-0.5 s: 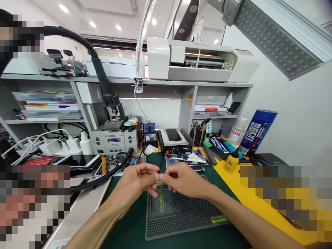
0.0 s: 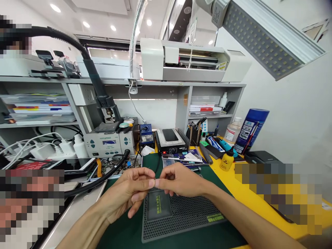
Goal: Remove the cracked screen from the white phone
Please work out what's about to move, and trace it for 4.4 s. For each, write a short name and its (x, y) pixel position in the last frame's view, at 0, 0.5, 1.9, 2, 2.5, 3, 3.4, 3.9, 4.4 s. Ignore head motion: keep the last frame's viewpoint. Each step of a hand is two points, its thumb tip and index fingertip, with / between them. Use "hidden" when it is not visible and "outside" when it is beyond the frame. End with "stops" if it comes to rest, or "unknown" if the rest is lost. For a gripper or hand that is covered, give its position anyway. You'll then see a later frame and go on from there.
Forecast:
small yellow bottle: (227, 161) (227, 161) (227, 161) (227, 161) (227, 161) (229, 161) (229, 140) (215, 136) (210, 144)
left hand: (157, 179)/(155, 178) (156, 168)/(154, 178) (153, 163)/(147, 175) (149, 160)/(144, 172) (142, 160)/(141, 168) (142, 160)/(141, 168) (144, 162)/(144, 170) stops
right hand: (154, 187)/(162, 190) (155, 174)/(161, 185) (155, 171)/(160, 190) (158, 169)/(162, 182) (240, 148)/(244, 145) (230, 150)/(234, 155) (232, 130)/(233, 131) (216, 126)/(218, 126) (209, 134)/(211, 133)

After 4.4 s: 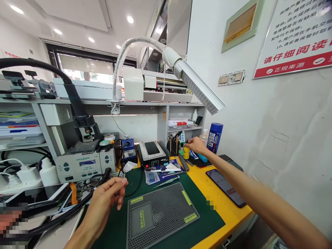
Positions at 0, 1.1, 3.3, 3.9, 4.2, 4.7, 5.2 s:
small yellow bottle: (186, 153) (196, 162) (196, 162) (196, 162) (195, 163) (191, 158) (191, 157)
left hand: (128, 178)/(127, 186) (130, 180)/(128, 187) (131, 180)/(128, 189) (131, 180)/(128, 187) (131, 180)/(129, 188) (126, 179)/(127, 181) (140, 189)/(138, 193)
right hand: (185, 145)/(187, 143) (194, 155)/(195, 154) unknown

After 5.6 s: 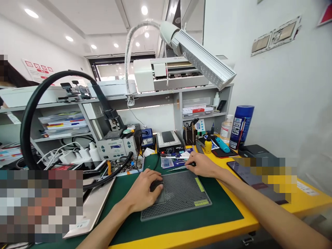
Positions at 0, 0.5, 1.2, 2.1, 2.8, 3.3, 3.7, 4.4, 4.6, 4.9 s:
slim silver metal tool: (182, 168) (189, 142) hidden hidden hidden hidden hidden hidden hidden hidden
metal tweezers: (179, 165) (179, 165) (179, 165) (182, 160) (192, 141) (187, 125) (189, 128) (191, 129) (190, 130) hidden
right hand: (187, 166)/(186, 167) (196, 147)/(199, 156) (201, 155)/(205, 154) (193, 161)/(197, 163) (201, 133)/(201, 137) (191, 122)/(192, 121) (188, 121)/(189, 120) (188, 123)/(190, 123) (188, 120)/(190, 119) (193, 117)/(195, 116)

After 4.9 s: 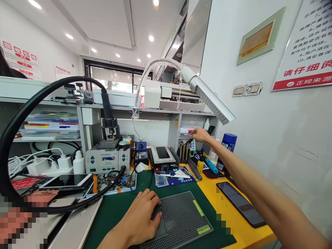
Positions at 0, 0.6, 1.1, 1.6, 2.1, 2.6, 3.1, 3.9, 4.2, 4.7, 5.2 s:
left hand: (161, 211)/(162, 210) (162, 210)/(163, 209) (161, 212)/(162, 209) (160, 212)/(162, 209) (162, 211)/(162, 209) (161, 210)/(162, 209) (159, 212)/(161, 208) (149, 189)/(152, 189) (129, 172)/(130, 171) (118, 171)/(118, 175) (140, 152)/(136, 148)
right hand: (189, 137)/(190, 136) (183, 139)/(184, 138) (187, 144)/(187, 144) unknown

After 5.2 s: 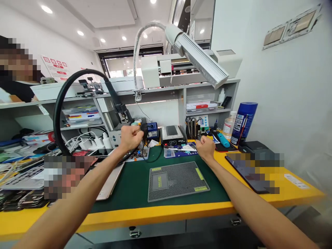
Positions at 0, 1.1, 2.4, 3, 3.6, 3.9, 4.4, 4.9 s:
left hand: (144, 129)/(141, 126) (156, 113)/(155, 109) (160, 119)/(160, 116) unknown
right hand: (195, 137)/(198, 136) (193, 138)/(196, 137) (195, 141)/(201, 146) (198, 139)/(202, 144) (192, 142)/(197, 146) (193, 139)/(198, 145) (187, 149)/(185, 148) (187, 148)/(185, 149)

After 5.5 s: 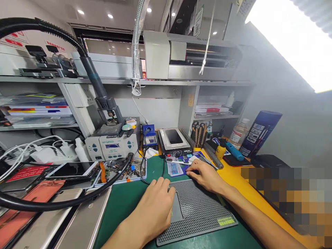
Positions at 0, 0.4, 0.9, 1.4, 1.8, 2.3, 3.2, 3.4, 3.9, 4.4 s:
left hand: (169, 199)/(173, 199) (168, 202)/(171, 201) (168, 210)/(174, 193) (168, 205)/(170, 198) (167, 201)/(171, 199) (181, 179)/(180, 179) (182, 183)/(179, 182) (179, 184)/(178, 181) (182, 187)/(177, 185) (151, 237)/(155, 233)
right hand: (188, 172)/(186, 174) (190, 170)/(190, 175) (140, 158)/(139, 162) (174, 138)/(176, 141) (201, 146)/(198, 150) (178, 176)/(180, 185) (176, 186)/(181, 195) (176, 187)/(182, 198) (177, 190)/(184, 201) (180, 180)/(190, 200)

